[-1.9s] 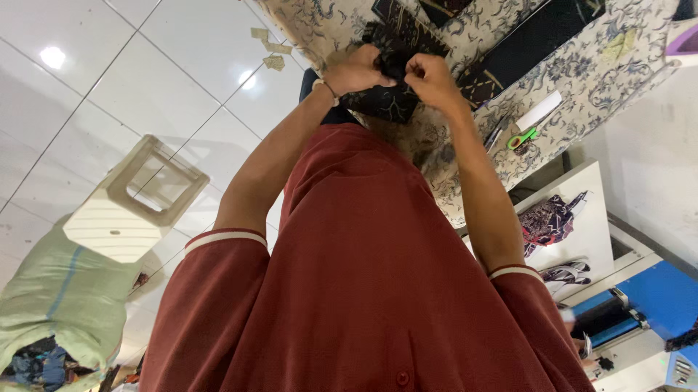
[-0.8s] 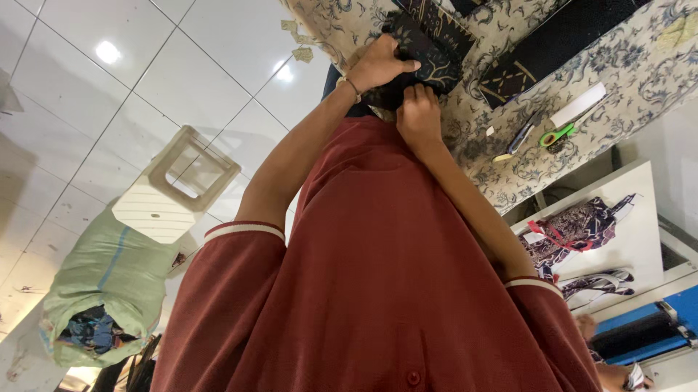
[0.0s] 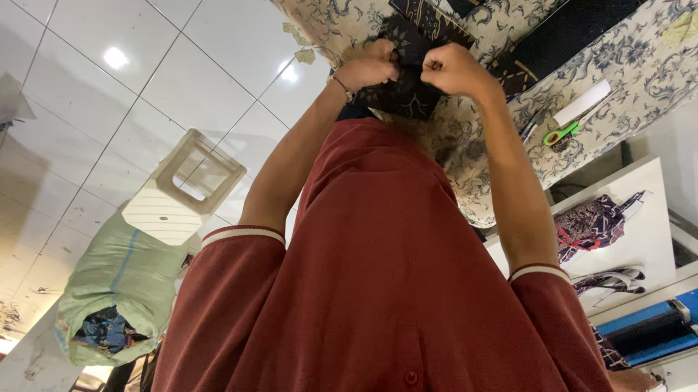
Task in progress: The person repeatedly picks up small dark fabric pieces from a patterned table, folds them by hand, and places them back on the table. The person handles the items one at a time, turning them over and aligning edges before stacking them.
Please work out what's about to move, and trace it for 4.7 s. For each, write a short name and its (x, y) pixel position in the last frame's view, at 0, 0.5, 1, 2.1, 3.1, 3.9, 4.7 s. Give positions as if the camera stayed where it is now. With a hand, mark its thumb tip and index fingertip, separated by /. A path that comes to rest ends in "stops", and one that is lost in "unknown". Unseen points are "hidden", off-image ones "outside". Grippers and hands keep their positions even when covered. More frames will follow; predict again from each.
left hand: (397, 74)/(385, 66) (416, 69)/(386, 67) (416, 59)/(386, 58) (414, 77)/(384, 70) (413, 65)/(392, 71) (401, 67)/(393, 61) (410, 71)/(387, 67)
right hand: (424, 76)/(426, 77) (447, 37)/(441, 36) (400, 103)/(402, 88) (440, 43)/(441, 44) (407, 105)/(413, 96) (418, 86)/(423, 83) (463, 46)/(463, 51)

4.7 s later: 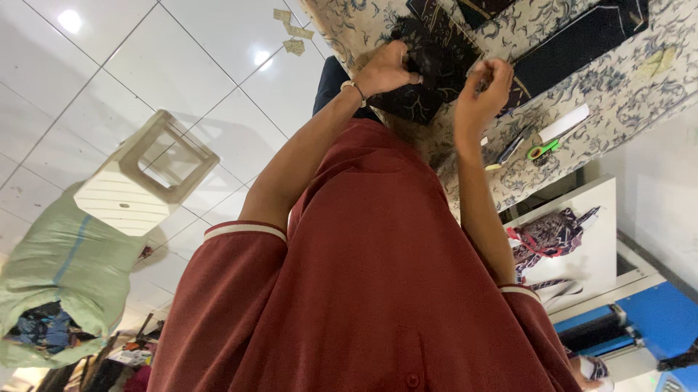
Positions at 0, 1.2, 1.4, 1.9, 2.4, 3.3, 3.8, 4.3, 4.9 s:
curved black batik fabric pieces: (425, 52) (424, 50) (426, 52) (415, 50) (423, 63) (636, 92) (559, 61) stops
left hand: (419, 79)/(397, 73) (418, 66)/(401, 52) (413, 70)/(396, 66) (413, 93)/(392, 77) (427, 81)/(415, 67) (420, 109)/(411, 82) (416, 106)/(407, 86) (410, 105)/(402, 76) (423, 105)/(434, 61)
right hand: (476, 62)/(475, 67) (402, 105)/(406, 91) (414, 99)/(418, 91) (426, 79)/(430, 79) (436, 95)/(452, 53) (658, 130)/(675, 117) (498, 129)/(525, 110) (501, 147)/(510, 147) (484, 117)/(490, 120)

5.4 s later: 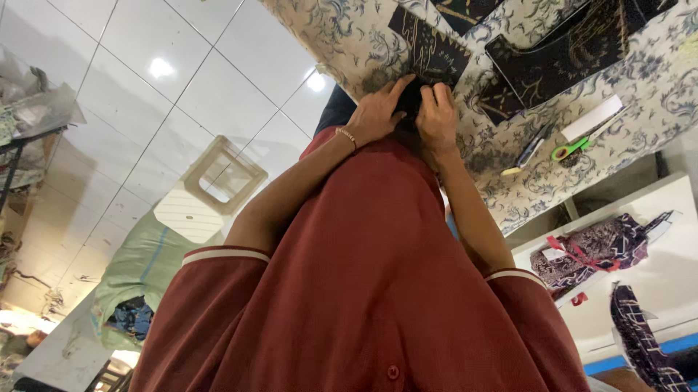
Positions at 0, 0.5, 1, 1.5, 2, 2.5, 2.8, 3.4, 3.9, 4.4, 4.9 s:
stack of black batik fabric panels: (430, 63) (429, 70) (447, 82) outside outside stops
left hand: (403, 115)/(410, 73) (403, 113)/(414, 78) (434, 99)/(468, 45) outside (387, 25)/outside outside outside outside outside outside outside
right hand: (427, 90)/(425, 84) (458, 106)/(458, 106) (478, 69)/(468, 70) outside (472, 45)/(503, 21) outside outside outside outside outside outside

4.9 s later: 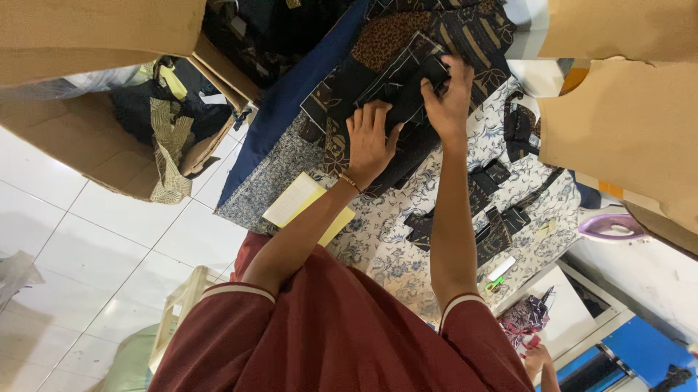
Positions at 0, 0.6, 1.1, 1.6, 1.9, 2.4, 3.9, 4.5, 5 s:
stack of narrow black fabric strips: (412, 96) (414, 94) (424, 97) (432, 106) (427, 106) (425, 113) (402, 246) (391, 283) (386, 267)
left hand: (399, 125)/(389, 106) (403, 125)/(390, 110) (414, 130)/(401, 117) (413, 138)/(404, 130) (403, 128)/(393, 131) (400, 130)/(393, 133) (410, 260)/(414, 242) (392, 300)/(396, 290) (380, 300)/(386, 301)
right hand: (426, 81)/(442, 58) (432, 166)/(444, 155) (431, 223)/(436, 213) (407, 218)/(417, 206) (407, 177)/(422, 163) (396, 153)/(410, 138) (397, 310)/(395, 297) (379, 328)/(389, 320) (384, 303)/(389, 295)

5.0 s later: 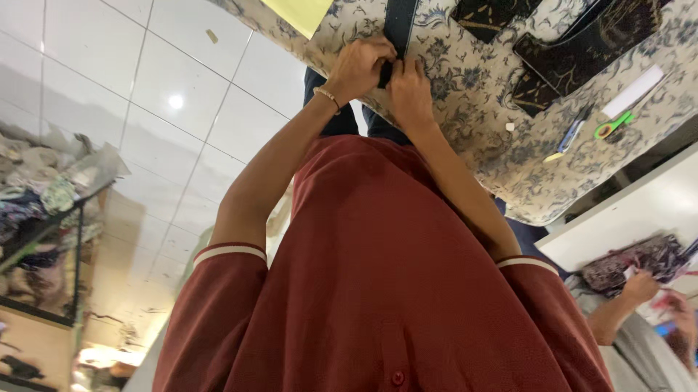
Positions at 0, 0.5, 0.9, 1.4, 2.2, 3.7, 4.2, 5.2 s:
left hand: (378, 59)/(388, 61) (385, 64)/(396, 46) (389, 48)/(386, 35) (379, 53)/(386, 57) (394, 47)/(390, 40) (388, 48)/(385, 43) (383, 38)/(383, 41) (380, 27)/(378, 22)
right hand: (391, 84)/(397, 64) (410, 64)/(406, 59) (392, 85)/(399, 69) (407, 75)/(402, 67) (409, 76)/(405, 46) (415, 54)/(411, 49) (384, 71)/(392, 56) (379, 73)/(387, 57)

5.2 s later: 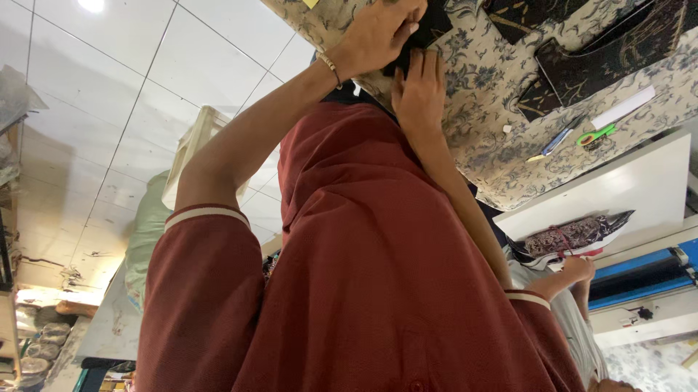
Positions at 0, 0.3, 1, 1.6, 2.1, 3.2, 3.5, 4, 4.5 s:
left hand: (412, 21)/(413, 18) (403, 27)/(408, 38) (411, 25)/(406, 18) (393, 51)/(409, 47) (412, 40)/(408, 30) (419, 36)/(414, 24) (415, 26)/(406, 26) (395, 44)/(412, 40) (419, 29)/(410, 20)
right hand: (399, 70)/(411, 53) (410, 66)/(411, 59) (397, 78)/(408, 67) (416, 72)/(417, 64) (410, 80)/(416, 78) (447, 46)/(439, 55) (395, 75)/(408, 57) (421, 65)/(419, 58) (397, 80)/(410, 63)

